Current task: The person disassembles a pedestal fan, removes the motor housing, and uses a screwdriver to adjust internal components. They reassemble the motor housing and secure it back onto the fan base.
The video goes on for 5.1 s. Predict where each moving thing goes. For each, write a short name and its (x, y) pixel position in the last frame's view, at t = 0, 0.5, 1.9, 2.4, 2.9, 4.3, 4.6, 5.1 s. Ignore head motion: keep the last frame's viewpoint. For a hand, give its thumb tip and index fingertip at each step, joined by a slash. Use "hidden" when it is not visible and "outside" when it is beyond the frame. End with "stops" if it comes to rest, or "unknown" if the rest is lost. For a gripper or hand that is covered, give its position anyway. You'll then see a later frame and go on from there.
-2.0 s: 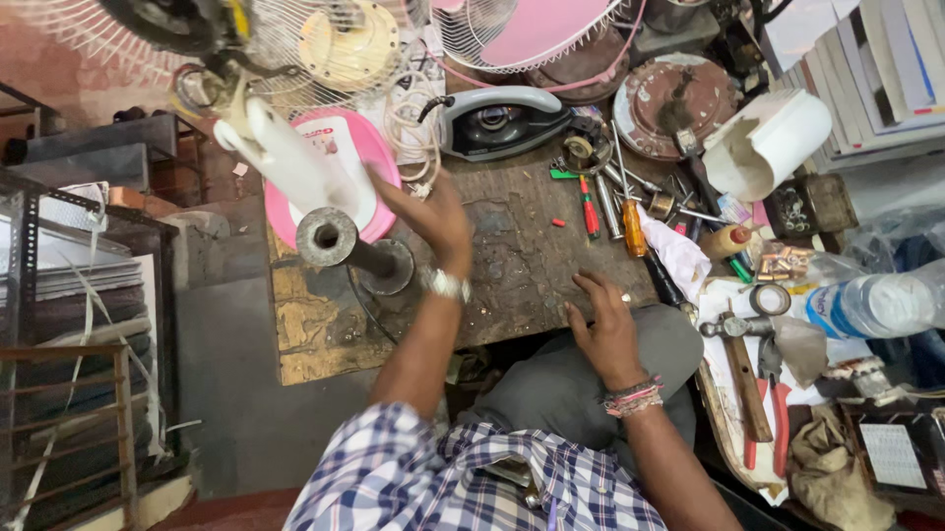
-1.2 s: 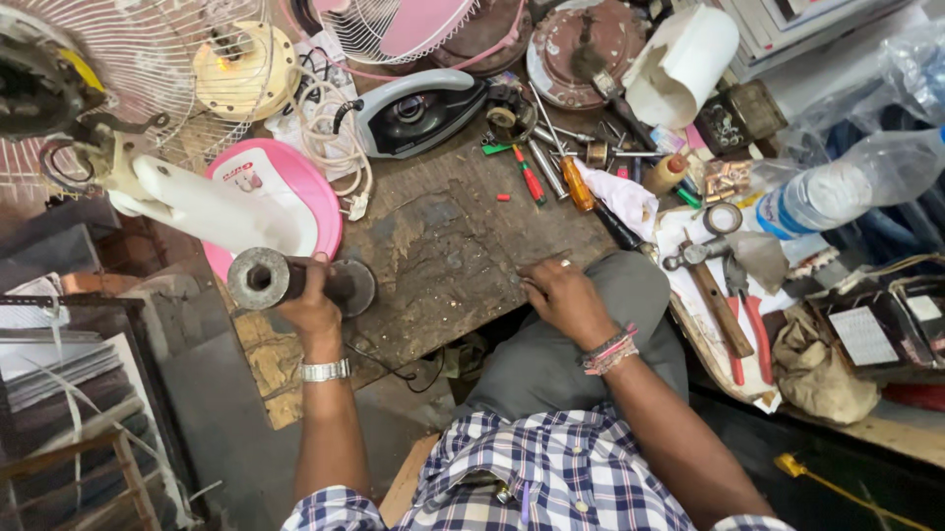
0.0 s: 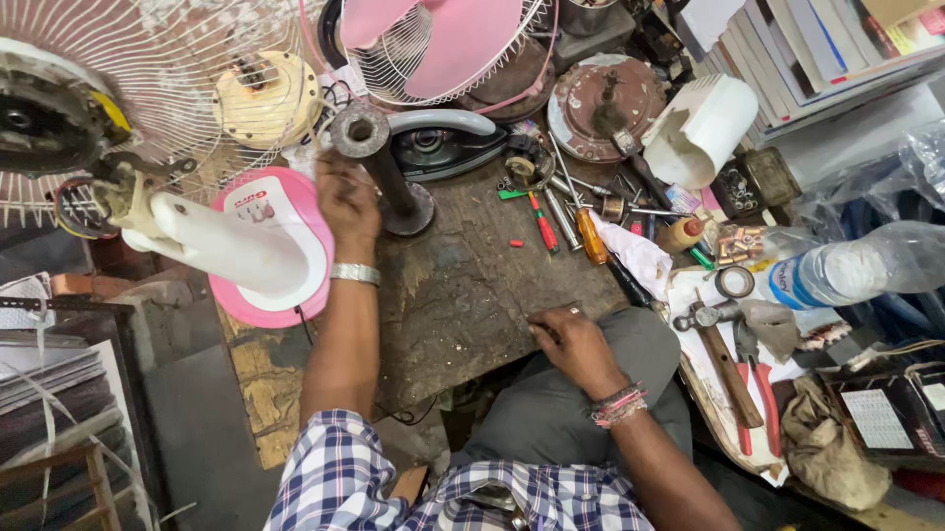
table fan with pink base and white grille: (151, 214) (151, 214) (151, 214) (151, 214) (151, 214) (234, 264) (362, 246) (354, 309)
grey and black clothes iron: (440, 145) (442, 143) (372, 93) (409, 107) (365, 77) (419, 122) stops
left hand: (361, 168)/(342, 138) (411, 151)/(403, 114) (362, 146)/(334, 149) (376, 148)/(356, 135) (366, 123)/(345, 115) (327, 277)/(289, 265) (439, 270)/(389, 255) (458, 320)/(429, 300)
right hand: (536, 329)/(534, 316) (534, 327)/(533, 314) (531, 324)/(531, 313) (529, 325)/(528, 313) (531, 323)/(530, 310) (538, 322)/(538, 308) (541, 318)/(539, 304) (549, 314)/(548, 301)

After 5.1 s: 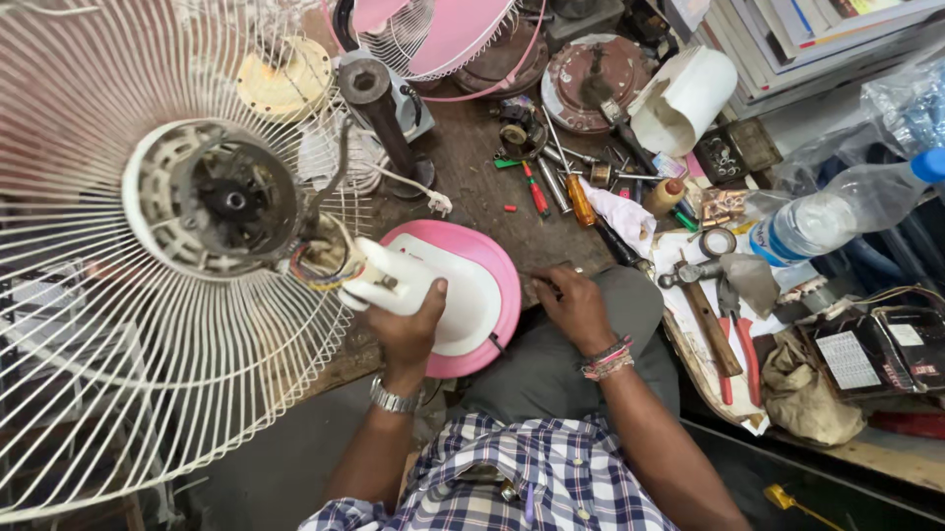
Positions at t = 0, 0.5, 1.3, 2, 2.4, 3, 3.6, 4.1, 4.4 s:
table fan with pink base and white grille: (337, 263) (435, 200) (445, 198) (504, 170) (500, 179) (468, 183) (456, 158) stops
left hand: (444, 285)/(416, 268) (529, 252)/(503, 222) (500, 250)/(453, 215) (540, 241)/(490, 190) (389, 236)/(380, 217) (371, 199)/(360, 180) (255, 231)/(238, 229) (228, 133)/(112, 85) (235, 177)/(121, 150)
right hand: (536, 283)/(534, 271) (637, 254)/(635, 238) (579, 265)/(594, 243) (551, 279)/(568, 249) (505, 279)/(540, 221) (472, 269)/(523, 213) (454, 251)/(501, 200) (458, 259)/(505, 205) (458, 259)/(505, 203)

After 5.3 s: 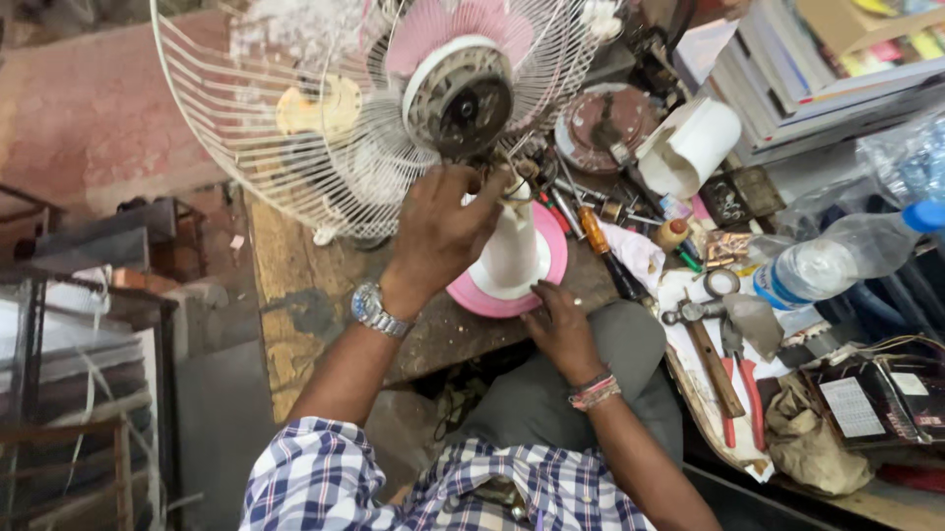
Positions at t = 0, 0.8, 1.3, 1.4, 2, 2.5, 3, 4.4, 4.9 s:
left hand: (491, 213)/(503, 178) (481, 226)/(478, 212) (485, 247)/(488, 238) (482, 239)/(488, 233) (506, 330)/(518, 316) (576, 363)/(584, 337) (571, 372)/(582, 352) (562, 288)/(579, 275) (554, 269)/(596, 280)
right hand: (525, 317)/(536, 285) (533, 316)/(537, 293) (531, 320)/(533, 302) (529, 321)/(531, 303) (545, 315)/(547, 296) (563, 313)/(553, 314) (802, 357)/(818, 336) (575, 331)/(576, 266) (575, 329)/(584, 302)

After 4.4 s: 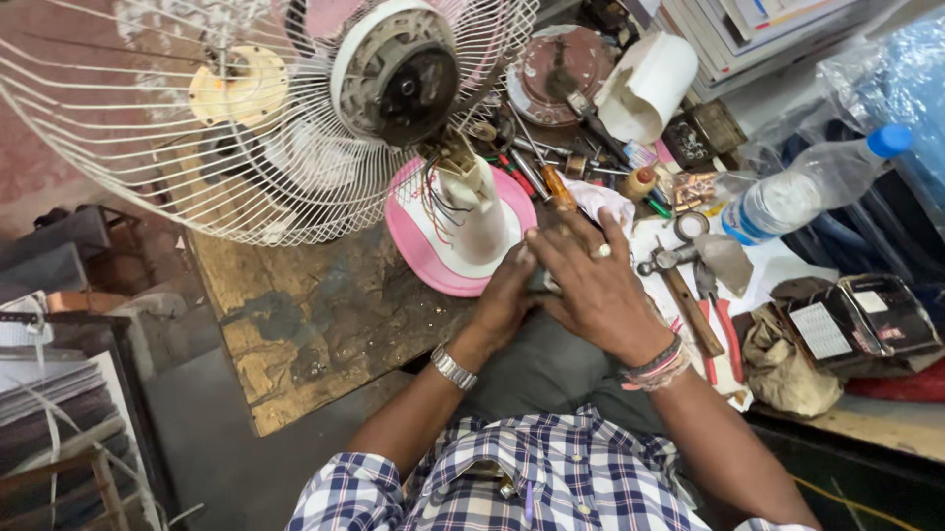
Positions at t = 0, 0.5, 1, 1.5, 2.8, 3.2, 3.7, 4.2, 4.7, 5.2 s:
motor stator with coils and wires: (543, 277) (555, 266) (549, 271) (553, 277) (524, 312) (533, 309) (564, 264) (565, 265) (568, 269) (568, 275)
left hand: (528, 256)/(544, 239) (517, 237)/(562, 243) (520, 240)/(560, 248) (521, 256)/(554, 255) (501, 282)/(528, 284) (510, 278)/(534, 275) (557, 276)/(545, 230) (556, 279)/(550, 232) (574, 305)/(558, 231) (594, 307)/(561, 237)
right hand: (545, 301)/(538, 235) (545, 299)/(551, 270) (561, 292)/(566, 269) (560, 261)/(563, 242) (544, 306)/(543, 282) (561, 302)/(556, 286) (588, 269)/(574, 245) (584, 272)/(588, 239) (611, 266)/(581, 251) (608, 260)/(570, 253)

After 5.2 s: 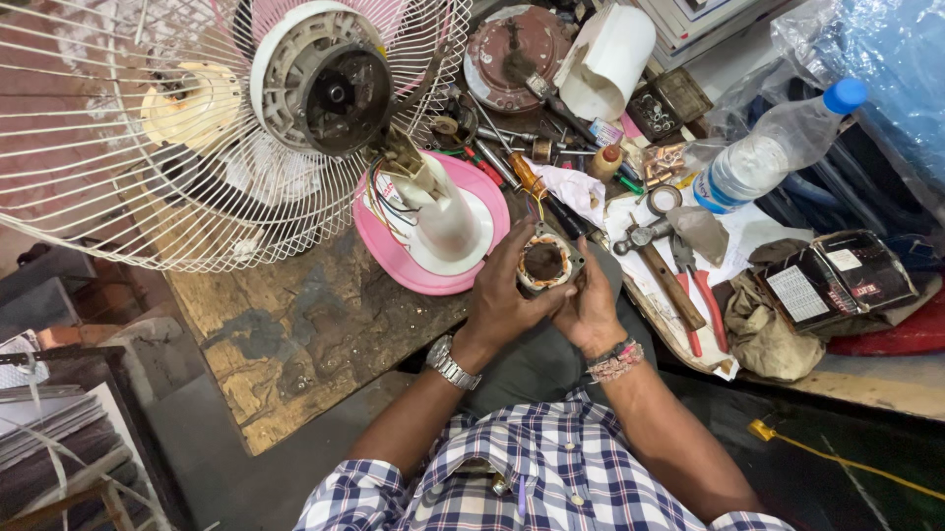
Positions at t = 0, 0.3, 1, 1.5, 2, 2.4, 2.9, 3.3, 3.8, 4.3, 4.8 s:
motor stator with coils and wires: (545, 261) (543, 264) (530, 257) (527, 261) (536, 260) (523, 238) (541, 240) stops
left hand: (571, 292)/(530, 224) (562, 290)/(531, 228) (521, 295)/(515, 219) (510, 301)/(514, 213) (507, 304)/(523, 206) (539, 268)/(525, 202) (552, 265)/(544, 209) (525, 265)/(516, 231) (493, 283)/(491, 268) (500, 288)/(499, 277) (567, 374)/(578, 333)
right hand: (584, 242)/(546, 239) (580, 246)/(540, 246) (538, 294)/(533, 266) (528, 303)/(520, 275) (557, 288)/(541, 283) (565, 290)/(582, 255) (554, 313)/(559, 290) (674, 259)/(615, 241) (523, 284)/(524, 267) (547, 238)/(560, 221) (542, 238)/(561, 210)

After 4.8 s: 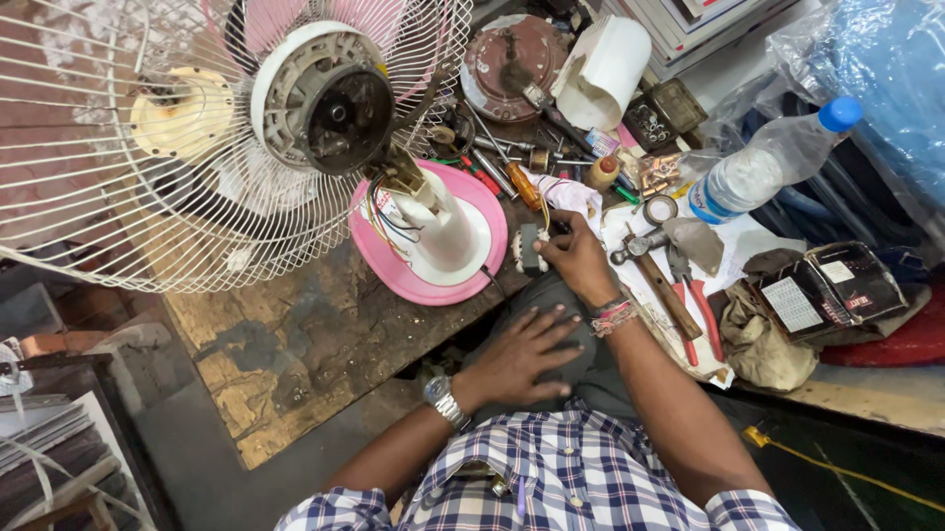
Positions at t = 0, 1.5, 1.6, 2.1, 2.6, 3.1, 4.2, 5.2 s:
motor stator with coils and wires: (532, 248) (507, 203) (493, 150) (365, 119) (357, 117) (356, 118) (365, 123) (354, 129)
left hand: (563, 384)/(573, 343) (421, 237)/(428, 205) (305, 171)/(280, 126) (266, 150)/(249, 71) (262, 157)/(260, 93) (258, 166)/(260, 101) (321, 139)/(285, 119) (285, 130)/(278, 97)
right hand: (536, 246)/(555, 219) (481, 254)/(539, 151) (464, 216)/(522, 107) (343, 181)/(390, 69) (341, 174)/(387, 68) (339, 177)/(384, 71) (345, 161)/(398, 87) (400, 155)/(366, 83)

